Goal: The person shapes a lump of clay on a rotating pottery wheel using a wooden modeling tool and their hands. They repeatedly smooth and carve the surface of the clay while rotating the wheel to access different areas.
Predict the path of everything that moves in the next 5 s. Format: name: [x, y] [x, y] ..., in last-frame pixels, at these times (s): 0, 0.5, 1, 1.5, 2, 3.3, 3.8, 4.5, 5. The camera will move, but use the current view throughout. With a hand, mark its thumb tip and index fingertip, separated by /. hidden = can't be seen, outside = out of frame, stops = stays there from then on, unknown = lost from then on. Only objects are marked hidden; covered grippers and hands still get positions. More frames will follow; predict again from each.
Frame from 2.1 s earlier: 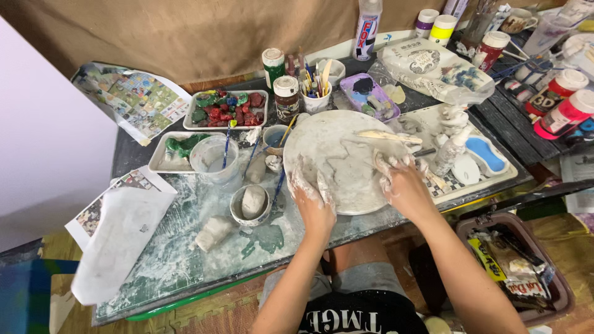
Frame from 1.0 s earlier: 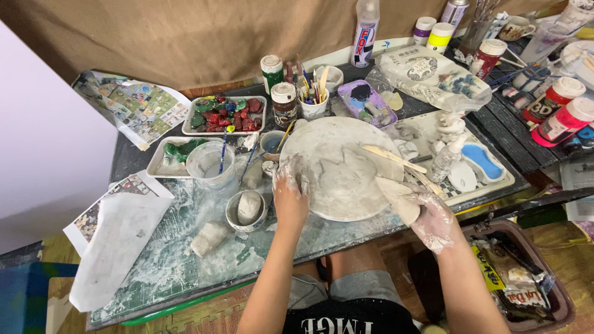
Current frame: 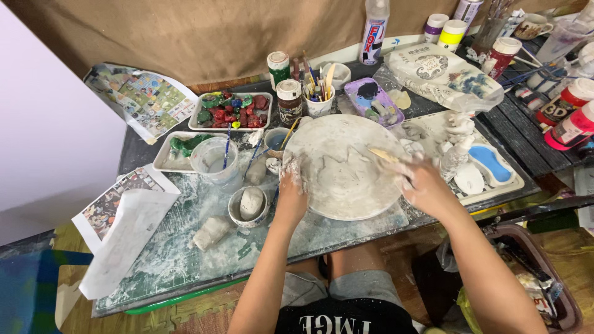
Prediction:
clay-stained yellow sponge: [395, 170] [385, 164] [400, 168] [374, 143] [338, 158] [351, 177] [361, 163] [348, 160] [376, 162]
left hand: [301, 188]/[297, 162] [299, 185]/[300, 160] [298, 181]/[299, 158] [325, 188]/[321, 169] [311, 192]/[312, 166] [317, 172]/[314, 158] [316, 174]/[312, 155] [315, 171]/[312, 148] [318, 174]/[313, 159]
right hand: [396, 178]/[382, 161] [393, 176]/[385, 161] [402, 176]/[393, 163] [386, 153]/[368, 135] [362, 181]/[354, 172] [363, 184]/[351, 180] [375, 179]/[354, 172] [364, 177]/[348, 170] [401, 180]/[384, 171]

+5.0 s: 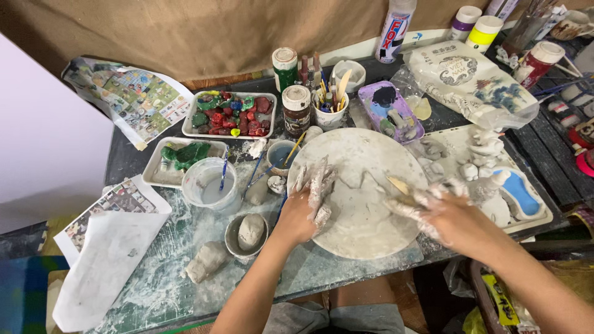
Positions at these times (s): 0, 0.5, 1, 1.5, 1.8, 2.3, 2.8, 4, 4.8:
clay-stained yellow sponge: [399, 205] [391, 217] [383, 222] [379, 232] [422, 204] [373, 158] stops
left hand: [330, 210]/[324, 188] [328, 206]/[330, 181] [330, 206]/[330, 186] [329, 207]/[330, 190] [319, 201]/[312, 170] [290, 180]/[305, 159] [364, 202]/[361, 154] [412, 207]/[411, 183] [361, 198]/[369, 182]
right hand: [425, 224]/[405, 211] [423, 235]/[407, 228] [426, 240]/[388, 232] [401, 243]/[365, 229] [429, 220]/[410, 194] [395, 160]/[392, 142] [422, 161]/[392, 142] [443, 139]/[425, 113] [357, 185]/[348, 156]

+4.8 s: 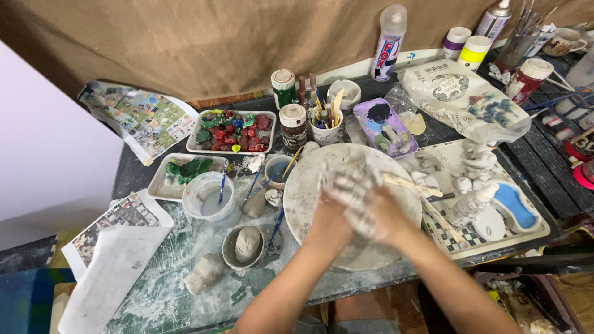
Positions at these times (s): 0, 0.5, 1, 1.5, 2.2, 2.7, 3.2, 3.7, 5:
clay-stained yellow sponge: [349, 172] [349, 172] [349, 172] [349, 172] [349, 172] [349, 172] [359, 169] [330, 207] [329, 196]
wooden modeling tool: [412, 186] [412, 186] [412, 186] [400, 186] [429, 202] [418, 208] [414, 206] stops
left hand: [350, 212]/[358, 197] [357, 234]/[359, 212] [323, 189]/[320, 162] [316, 222]/[307, 196] [300, 211]/[284, 187] [298, 209]/[276, 195] [297, 208]/[280, 194] [302, 212]/[270, 196] [313, 214]/[300, 189]
right hand: [342, 200]/[333, 172] [355, 222]/[345, 183] [371, 210]/[373, 162] [420, 211]/[419, 188] [434, 223]/[434, 203] [425, 227]/[429, 206] [396, 186]/[382, 161] [366, 228]/[361, 220] [373, 215]/[357, 206]

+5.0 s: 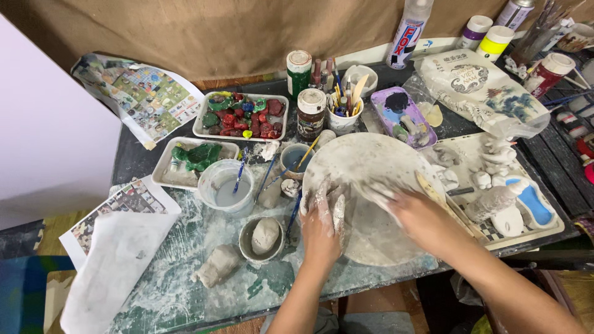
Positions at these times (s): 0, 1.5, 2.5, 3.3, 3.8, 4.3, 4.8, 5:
clay-stained yellow sponge: [371, 191] [406, 206] [391, 203] [373, 195] [370, 196] [394, 200] [395, 210] [384, 229]
right hand: [398, 209]/[381, 199] [432, 223]/[402, 205] [403, 226]/[380, 211] [409, 220]/[395, 212] [404, 224]/[386, 214] [435, 224]/[426, 220] [417, 229]/[395, 215] [407, 243]/[396, 240]

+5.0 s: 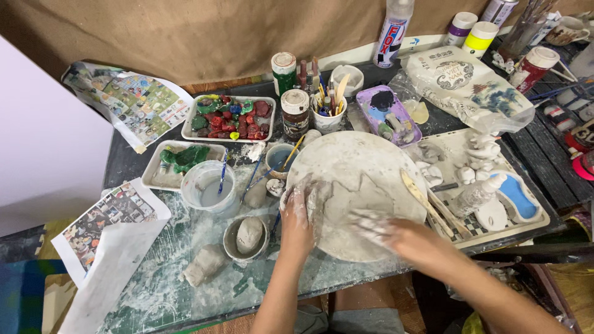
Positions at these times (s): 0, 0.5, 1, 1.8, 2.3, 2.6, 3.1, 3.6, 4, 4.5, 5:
flat gray clay slab with pointed edges: [357, 201] [357, 201] [357, 201] [357, 201] [357, 201] [357, 201] [368, 201] [370, 199] stops
clay-stained yellow sponge: [362, 225] [422, 185] [426, 177] [397, 182] [415, 218] [405, 189] [420, 219] [416, 201] [413, 206] [412, 229] [418, 162]
left hand: [315, 201]/[309, 179] [354, 223]/[338, 188] [358, 229]/[360, 192] [366, 222]/[371, 178] [367, 221]/[368, 173] [369, 222]/[369, 174] [370, 238]/[358, 174] [331, 207]/[322, 173] [350, 202]/[331, 176] [347, 199]/[331, 175] [349, 207]/[336, 182]
right hand: [389, 239]/[379, 236] [444, 189]/[432, 169] [428, 176]/[427, 159] [406, 195]/[391, 178] [412, 221]/[410, 208] [406, 193]/[401, 179] [418, 222]/[420, 211] [418, 216]/[417, 193] [416, 226]/[414, 199] [415, 237]/[420, 222] [406, 170]/[410, 156]

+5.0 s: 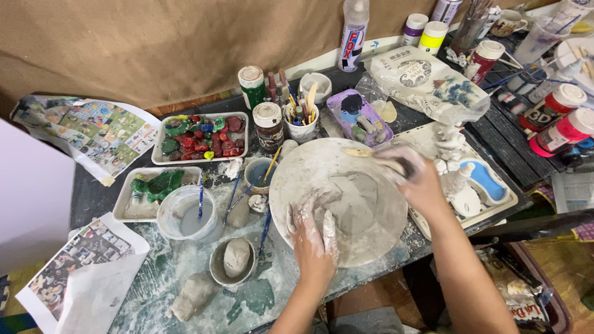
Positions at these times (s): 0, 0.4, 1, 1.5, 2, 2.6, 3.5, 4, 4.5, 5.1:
flat gray clay slab with pointed edges: [348, 202] [351, 201] [353, 200] [353, 200] [353, 200] [353, 200] [354, 194] [356, 192] stops
clay-stained yellow sponge: [390, 163] [328, 174] [339, 172] [332, 175] [319, 174] [309, 185] stops
wooden modeling tool: [371, 154] [371, 154] [420, 188] [401, 196] [398, 194] [394, 188] [398, 195] [393, 199] [399, 199] [399, 206]
left hand: [330, 217]/[314, 194] [323, 217]/[310, 194] [339, 199]/[329, 173] [315, 189]/[322, 163] [315, 179]/[317, 166] [299, 200]/[286, 175] [290, 204]/[284, 190] [316, 221]/[296, 199] [314, 228]/[302, 205] [317, 241]/[311, 218]
right hand: [380, 172]/[382, 158] [377, 153]/[364, 132] [431, 214]/[422, 199] [405, 225]/[407, 208] [408, 221]/[403, 200] [405, 213]/[406, 202] [401, 222]/[400, 213] [406, 222]/[404, 216] [410, 225]/[407, 209] [411, 233]/[409, 218]

